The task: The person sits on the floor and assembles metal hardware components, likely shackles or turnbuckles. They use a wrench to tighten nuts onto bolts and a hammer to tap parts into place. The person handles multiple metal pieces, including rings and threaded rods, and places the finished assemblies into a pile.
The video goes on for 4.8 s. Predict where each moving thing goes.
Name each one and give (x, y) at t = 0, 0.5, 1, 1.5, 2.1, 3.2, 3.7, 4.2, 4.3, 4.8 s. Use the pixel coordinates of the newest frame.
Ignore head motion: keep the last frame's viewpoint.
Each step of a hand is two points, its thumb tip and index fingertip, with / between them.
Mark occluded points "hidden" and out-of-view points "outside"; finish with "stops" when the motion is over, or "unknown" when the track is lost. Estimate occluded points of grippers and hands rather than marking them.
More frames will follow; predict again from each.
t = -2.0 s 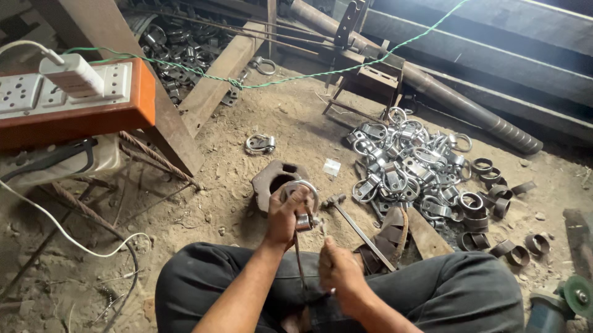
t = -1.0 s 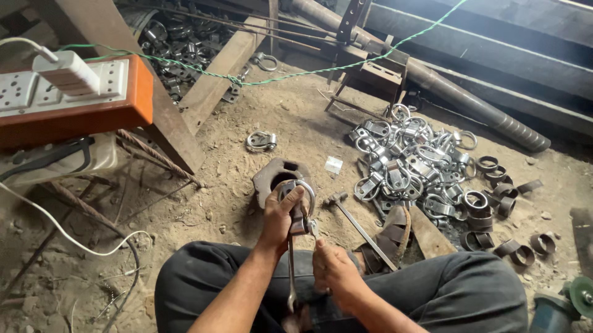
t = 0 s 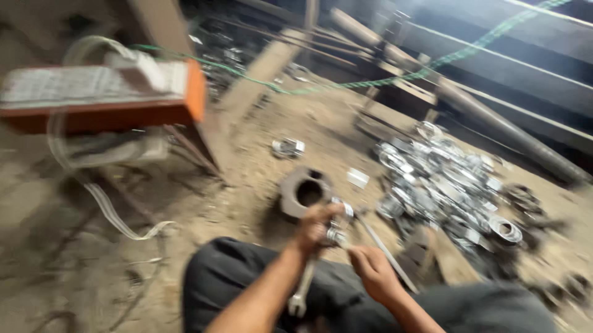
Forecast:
steel ring shackle with bolted strap: (335, 222) (332, 216) (335, 219) (338, 225) (333, 217) (344, 242) (327, 221) (338, 217) (338, 216) (339, 225)
long open-ended wrench: (307, 277) (315, 266) (315, 270) (312, 278) (324, 271) (307, 279) (303, 275) (325, 271) (324, 270) (310, 273)
short open-ended wrench: (350, 248) (352, 238) (354, 245) (354, 249) (346, 249) (363, 258) (341, 247) (345, 245) (345, 245) (355, 245)
left hand: (339, 206)/(342, 209) (330, 191)/(335, 200) (337, 198)/(336, 207) (340, 206)/(332, 214) (329, 197)/(330, 199) (354, 217)/(353, 230) (332, 200)/(334, 203) (338, 194)/(334, 202) (337, 193)/(332, 200) (340, 199)/(341, 212)
right hand: (353, 250)/(361, 269) (356, 242)/(365, 259) (355, 245)/(363, 257) (357, 251)/(359, 260) (352, 254)/(352, 275) (365, 261)/(377, 269) (348, 251)/(353, 271) (350, 252)/(348, 276) (349, 249)/(348, 272) (357, 248)/(372, 261)

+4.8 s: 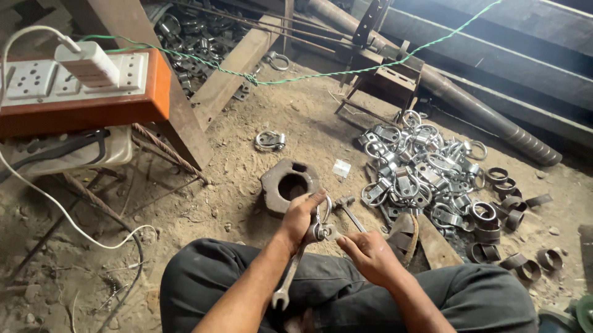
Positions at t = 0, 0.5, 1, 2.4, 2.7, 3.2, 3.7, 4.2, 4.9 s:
steel ring shackle with bolted strap: (321, 217) (329, 227) (320, 210) (314, 214) (321, 212) (314, 209) (325, 224) (314, 212) (301, 203)
long open-ended wrench: (292, 268) (291, 273) (310, 274) (298, 268) (306, 273) (296, 263) (291, 269) (299, 266) (307, 246)
short open-ended wrench: (337, 237) (344, 246) (331, 240) (329, 239) (331, 243) (337, 232) (339, 241) (327, 240) (322, 246)
left hand: (321, 190)/(322, 204) (334, 204)/(333, 215) (325, 193)/(315, 202) (316, 190)/(313, 204) (325, 193)/(314, 200) (312, 183)/(313, 194) (327, 199)/(329, 210) (317, 189)/(311, 201) (307, 182)/(290, 190)
right hand: (339, 240)/(355, 252) (341, 247)/(357, 255) (335, 246)/(337, 272) (332, 239)/(341, 261) (334, 247)/(334, 274) (339, 236)/(351, 253) (337, 241)/(354, 254) (329, 242)/(337, 262) (310, 258)/(308, 254)

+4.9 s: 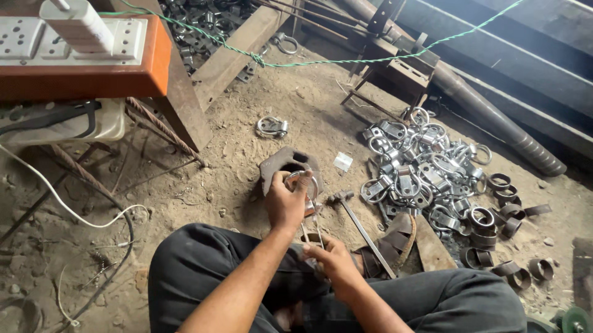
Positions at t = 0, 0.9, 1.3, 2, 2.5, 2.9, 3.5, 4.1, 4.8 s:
steel ring shackle with bolted strap: (304, 192) (303, 176) (300, 177) (303, 210) (299, 219) (298, 217) (296, 217) (300, 218) (290, 210)
long open-ended wrench: (306, 237) (337, 216) (342, 217) (342, 222) (329, 230) (327, 229) (326, 229) (323, 227) (377, 256)
short open-ended wrench: (321, 238) (355, 215) (357, 219) hidden hidden hidden hidden (336, 237) (354, 251)
left hand: (312, 172)/(293, 179) (307, 172)/(307, 174) (302, 178)/(302, 183) (277, 182)/(294, 193) (272, 183)/(282, 198) (272, 180)/(279, 197) (270, 181)/(277, 198) (278, 183)/(308, 193) (243, 185)/(299, 185)
right hand: (308, 249)/(306, 245) (335, 225)/(337, 219) (339, 225)/(349, 218) (319, 236)/(326, 223) (315, 247)/(313, 236) (313, 246)/(313, 237) (312, 245)/(312, 238) (319, 246)/(320, 237) (385, 245)/(375, 236)

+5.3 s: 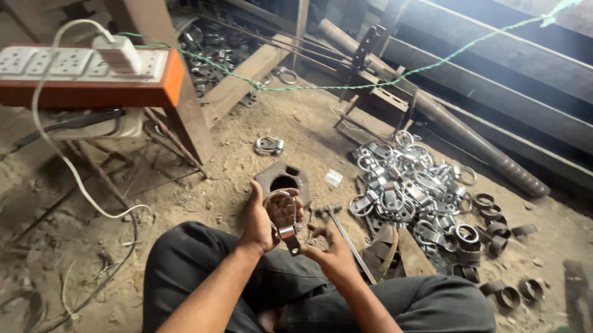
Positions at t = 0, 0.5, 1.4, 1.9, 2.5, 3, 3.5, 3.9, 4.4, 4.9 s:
steel ring shackle with bolted strap: (283, 220) (304, 221) (314, 208) (302, 210) (306, 216) (317, 221) (319, 223) (318, 227) (313, 224) (313, 235)
long open-ended wrench: (344, 251) (343, 254) (365, 242) (363, 243) (388, 243) (381, 245) (351, 232) (357, 238) (359, 237) (339, 243)
left hand: (249, 182)/(294, 191) (285, 185)/(312, 194) (309, 186)/(342, 202) (269, 182)/(303, 188) (291, 188)/(312, 197) (311, 201)/(329, 213) (296, 189)/(326, 203) (292, 189)/(329, 208) (285, 188)/(326, 205) (285, 187)/(326, 205)
right hand: (303, 246)/(312, 232) (332, 241)/(332, 243) (370, 246)/(361, 248) (360, 262)/(353, 256) (397, 244)/(384, 241) (366, 240)/(357, 246) (351, 241)/(339, 245) (358, 244)/(348, 251) (361, 243)/(350, 252) (343, 246)/(338, 258)

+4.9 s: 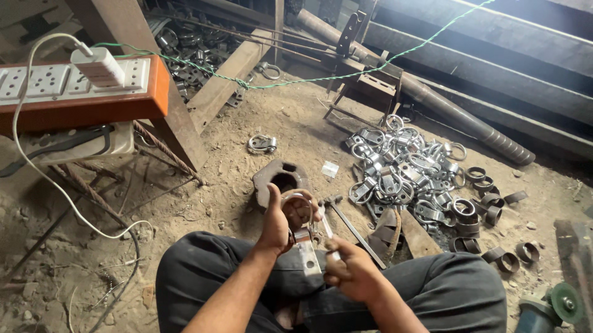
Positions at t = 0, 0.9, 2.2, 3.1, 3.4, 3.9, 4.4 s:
steel ring shackle with bolted strap: (301, 229) (297, 218) (304, 238) (314, 237) (314, 235) (313, 217) (315, 217)
long open-ended wrench: (329, 233) (343, 220) (338, 222) (319, 226) (317, 220) hidden hidden
left hand: (268, 184)/(311, 198) (265, 185)/(306, 196) (306, 199)/(315, 211) (310, 202)/(315, 205) (310, 199)/(315, 202) (325, 212)/(320, 210) (326, 214)/(320, 211)
right hand: (333, 236)/(330, 248) (342, 235)/(331, 238) (338, 235)/(331, 240) (346, 238)/(319, 223) (331, 254)/(330, 234) (274, 299)/(284, 232) (277, 285)/(287, 226)

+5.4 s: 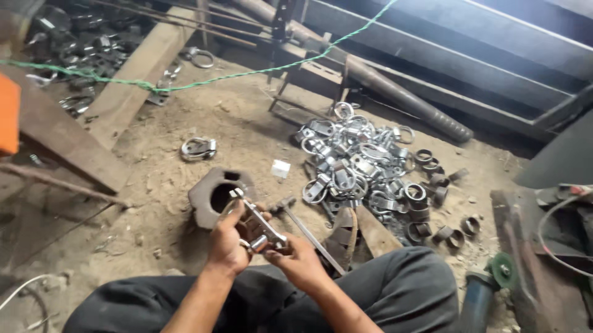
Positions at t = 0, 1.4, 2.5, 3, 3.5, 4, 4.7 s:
steel ring shackle with bolted strap: (255, 233) (256, 233) (233, 216) (245, 229) (266, 202) (291, 168) (320, 169)
long open-ended wrench: (259, 218) (279, 223) (271, 237) (290, 235) (282, 234) (389, 233) (345, 219)
left hand: (237, 202)/(247, 202) (236, 197)/(258, 203) (193, 193)/(232, 193) (238, 204)/(245, 203) (281, 260)/(278, 245) (283, 151)/(296, 151) (304, 137)/(317, 142)
right hand: (265, 255)/(265, 245) (281, 242)/(281, 225) (287, 255)/(283, 253) (286, 243)/(281, 245) (282, 249)/(274, 254) (362, 237)/(347, 233) (333, 227)/(323, 232)

